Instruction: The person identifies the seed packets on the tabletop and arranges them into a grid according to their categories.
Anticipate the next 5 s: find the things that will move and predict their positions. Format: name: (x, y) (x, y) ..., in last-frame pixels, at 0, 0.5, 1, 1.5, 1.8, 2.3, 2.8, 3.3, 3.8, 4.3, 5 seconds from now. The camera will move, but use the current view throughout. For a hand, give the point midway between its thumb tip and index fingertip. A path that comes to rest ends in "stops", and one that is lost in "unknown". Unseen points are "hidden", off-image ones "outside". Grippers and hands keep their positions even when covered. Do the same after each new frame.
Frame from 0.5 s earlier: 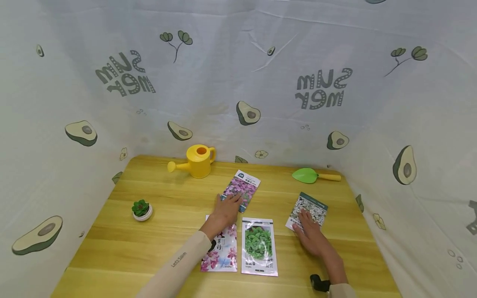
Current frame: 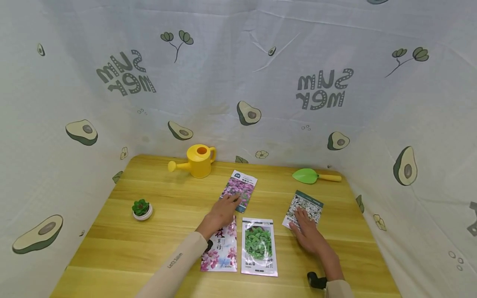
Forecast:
purple flower seed packet: (238, 191) (234, 192) (233, 192) (228, 192) (226, 192) stops
white flower seed packet: (303, 212) (299, 209) (297, 208) (296, 207) (296, 206) (295, 206) (292, 205) (290, 203) (287, 203) (285, 201) (281, 200)
left hand: (247, 208) (243, 208) (242, 209) (239, 209) stops
right hand: (302, 218) (298, 216) (297, 215) (295, 213) (295, 213) (294, 213) (292, 211) (288, 210) (287, 209) unknown

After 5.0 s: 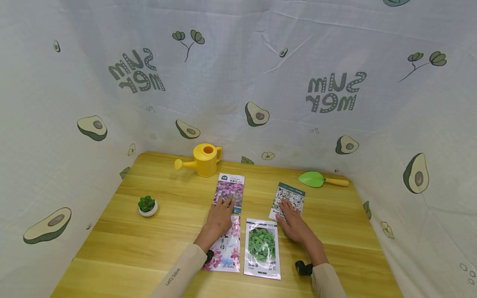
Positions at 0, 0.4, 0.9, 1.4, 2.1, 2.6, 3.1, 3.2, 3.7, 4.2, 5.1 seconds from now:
white flower seed packet: (287, 203) (283, 202) (280, 200) (277, 199) (272, 197) (267, 197) (265, 197) (265, 197) (263, 196) stops
right hand: (287, 210) (285, 208) (282, 207) (281, 206) (276, 204) (271, 203) (268, 203) unknown

